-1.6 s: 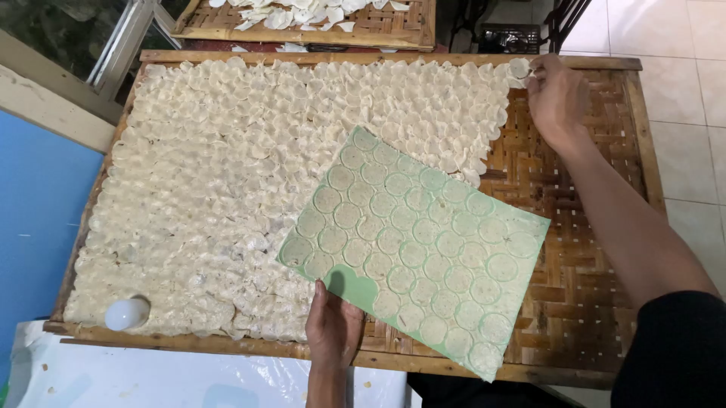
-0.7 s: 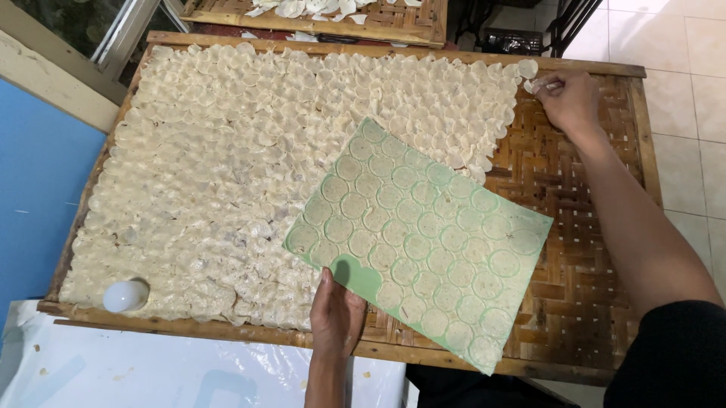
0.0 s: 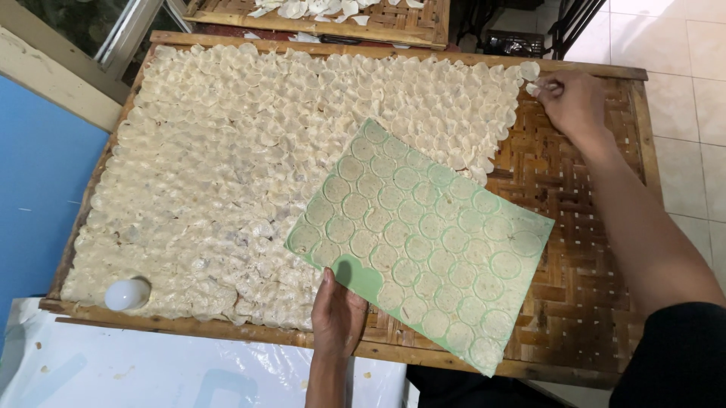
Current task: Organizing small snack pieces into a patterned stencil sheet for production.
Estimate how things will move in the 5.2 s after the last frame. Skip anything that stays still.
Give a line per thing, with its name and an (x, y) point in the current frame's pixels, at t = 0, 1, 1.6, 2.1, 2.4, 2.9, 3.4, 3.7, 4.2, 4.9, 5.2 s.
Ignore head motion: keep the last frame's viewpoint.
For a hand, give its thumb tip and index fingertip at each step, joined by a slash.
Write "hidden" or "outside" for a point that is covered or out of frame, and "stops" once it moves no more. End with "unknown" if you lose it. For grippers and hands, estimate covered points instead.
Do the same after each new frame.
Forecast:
round pale snack piece: (390, 297) (393, 297) (398, 294) (402, 295) (392, 294) (417, 274) (511, 114) (527, 86) stops
round pale snack piece: (383, 258) (388, 259) (392, 257) (392, 257) (391, 257) (387, 253) (389, 249) (391, 252) stops
left hand: (329, 273)/(351, 249) (332, 274)/(354, 266) (335, 269)/(358, 249) (336, 272)/(358, 252) (335, 273)/(357, 253) (364, 283)/(361, 257) (360, 281)/(353, 274) (361, 282)/(358, 266) (365, 280)/(359, 265) (367, 281)/(364, 261) (372, 285)/(367, 253)
right hand: (541, 92)/(543, 85) (546, 87)/(537, 72) (411, 272)/(404, 267) (401, 293)/(403, 291) (400, 289)/(398, 292) (422, 273)/(412, 273) (523, 110)/(521, 105) (533, 88)/(540, 74) (537, 87)/(541, 69) (550, 85)/(555, 60) (439, 198)/(426, 185)

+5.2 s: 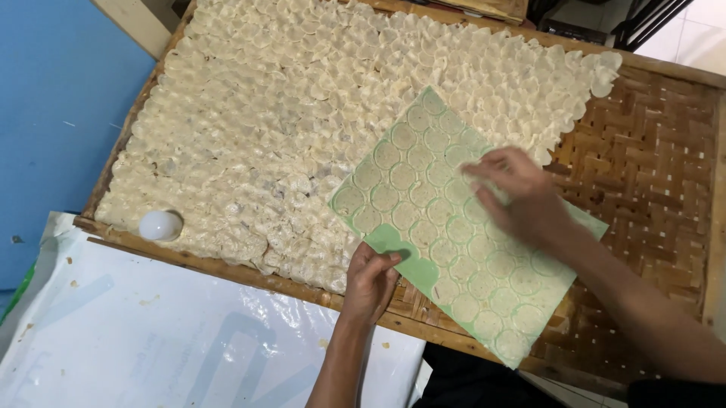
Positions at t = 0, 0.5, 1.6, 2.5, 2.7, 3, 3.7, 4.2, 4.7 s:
round pale snack piece: (404, 215) (404, 214) (407, 215) (571, 111) (592, 95) (591, 98) (606, 93) stops
round pale snack piece: (423, 233) hidden hidden (427, 230) (427, 229) (430, 235) (436, 233) (438, 239) (452, 241)
left hand: (394, 262)/(392, 230) (394, 263)/(391, 233) (394, 260)/(392, 227) (389, 256)/(387, 240) (388, 258)/(378, 250) (392, 260)/(390, 243) (395, 237)/(396, 233) (390, 240)/(389, 241) (392, 244)/(394, 242)
right hand: (479, 184)/(468, 168) (418, 210)/(406, 202) (413, 215)/(408, 211) (585, 113)/(587, 105) (599, 94)/(603, 86) (599, 99)/(599, 94) (464, 240)/(454, 228) (445, 232)/(442, 227) (446, 236)/(446, 233)

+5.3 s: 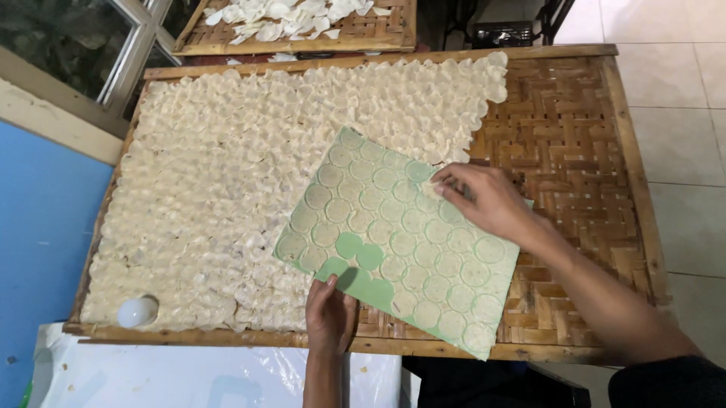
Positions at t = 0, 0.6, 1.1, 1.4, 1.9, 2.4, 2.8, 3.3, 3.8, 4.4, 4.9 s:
round pale snack piece: (432, 188) (487, 103) (490, 99) (484, 112) (484, 112) (484, 112) (484, 112) (484, 112) (484, 112) hidden hidden
round pale snack piece: (392, 269) (394, 265) (387, 267) (384, 271) (379, 277) (389, 274) (454, 168) (485, 125) (484, 125) (473, 128) (473, 128)
left hand: (332, 283)/(335, 274) (331, 281)/(330, 289) (335, 280)/(331, 285) (336, 283)/(333, 276) (336, 284)/(338, 269) (335, 286)/(336, 272) (334, 286)/(335, 272) (335, 286)/(332, 290) (336, 285)/(337, 274) (337, 287)/(339, 268) (339, 284)/(340, 268)
right hand: (443, 189)/(437, 181) (494, 103)/(498, 92) (496, 108)/(498, 82) (410, 263)/(399, 257) (396, 273)/(393, 271) (404, 272)/(405, 272) (471, 169)/(469, 161) (496, 121)/(503, 112) (493, 121)/(499, 105) (423, 281)/(417, 280) (418, 283)/(423, 283)

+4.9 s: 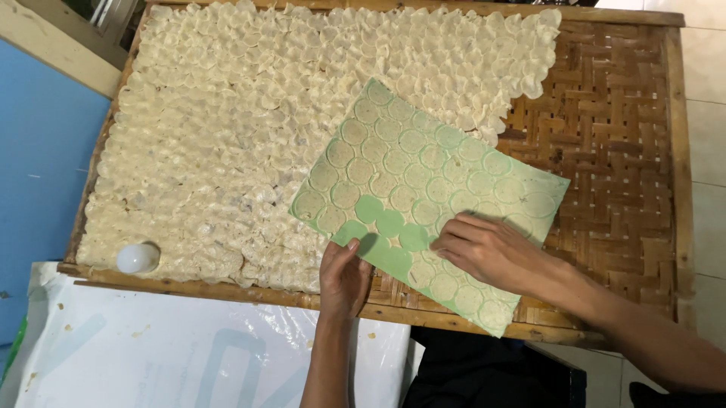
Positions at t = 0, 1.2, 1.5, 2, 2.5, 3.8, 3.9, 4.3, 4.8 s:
round pale snack piece: (438, 248) (527, 90) (532, 88) (520, 91) stops
round pale snack piece: (421, 274) (423, 272) (425, 271) (426, 276) (423, 274) (423, 270) (423, 271) (430, 265) (512, 118)
left hand: (354, 243)/(356, 226) (353, 247)/(354, 231) (356, 242)/(352, 243) (355, 246)/(356, 228) (356, 249)/(356, 228) (356, 248)/(357, 228) (355, 249)/(357, 229) (353, 244)/(354, 225) (354, 243)/(356, 223)
right hand: (440, 248)/(445, 249) (539, 90)/(538, 84) (544, 93)/(547, 66) (436, 270)/(422, 266) (422, 275)/(429, 274) (424, 269)/(420, 267) (424, 269)/(424, 269) (439, 263)/(435, 266) (520, 112)/(519, 105)

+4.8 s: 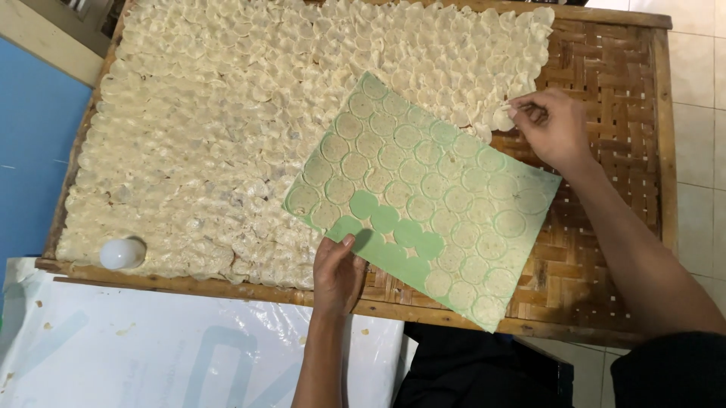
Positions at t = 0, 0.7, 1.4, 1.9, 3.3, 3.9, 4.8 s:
round pale snack piece: (505, 117) (506, 105) stops
left hand: (347, 244)/(348, 223) (350, 240)/(350, 234) (349, 241)/(348, 238) (349, 240)/(349, 235) (364, 236)/(368, 215) (343, 233)/(337, 238) (344, 236)/(346, 224)
right hand: (514, 112)/(513, 104) (515, 102)/(516, 91) (517, 98)/(526, 88) (529, 97)/(520, 77) (423, 235)/(400, 176) (456, 274)/(422, 259) (443, 289)/(442, 282)

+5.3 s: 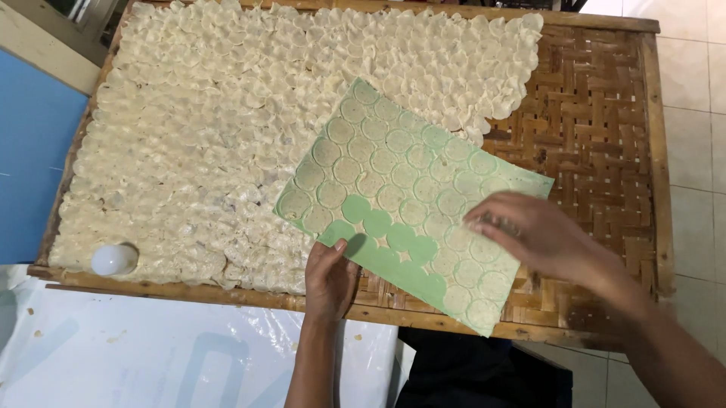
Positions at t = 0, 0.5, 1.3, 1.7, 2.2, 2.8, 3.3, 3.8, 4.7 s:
round pale snack piece: (473, 224) (486, 129) (494, 124) stops
round pale snack piece: (413, 212) (415, 215) (417, 215) (417, 214) (418, 214) (418, 214) (446, 183) (536, 52) (543, 35)
right hand: (481, 228)/(470, 221) (499, 129)/(499, 120) (490, 149)/(486, 129) (432, 214)/(428, 208) (431, 217)/(427, 209) (428, 220)/(422, 210) (462, 185)/(456, 175) (544, 56)/(545, 55) (577, 37)/(573, 5)

